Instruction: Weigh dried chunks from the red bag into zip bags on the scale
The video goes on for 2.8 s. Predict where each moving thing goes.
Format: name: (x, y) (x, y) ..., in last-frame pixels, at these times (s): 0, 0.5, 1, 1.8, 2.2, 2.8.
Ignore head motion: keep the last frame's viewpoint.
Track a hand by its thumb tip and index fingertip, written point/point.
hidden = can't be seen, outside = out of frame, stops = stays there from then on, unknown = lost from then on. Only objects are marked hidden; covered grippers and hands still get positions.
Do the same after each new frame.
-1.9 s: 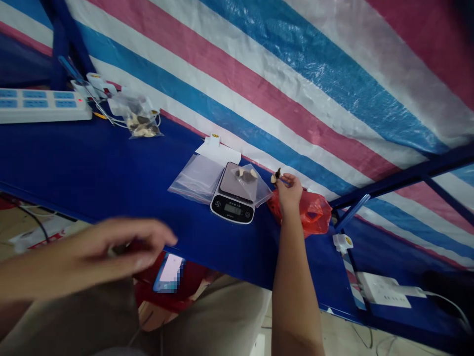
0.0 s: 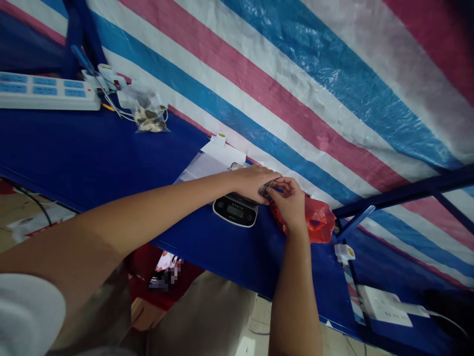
clear zip bag with dried chunks: (262, 189) (243, 170) (241, 171) (241, 174) (241, 176) (252, 183)
left hand: (268, 203)/(279, 185) (262, 195)/(281, 179) (253, 191)/(261, 183) (261, 193)/(274, 191) (259, 193)/(277, 187) (254, 179)/(265, 171)
right hand: (269, 189)/(276, 183) (265, 184)/(269, 184) (262, 183)/(268, 184) (268, 185)/(276, 182) (265, 185)/(266, 183) (272, 181)/(269, 182)

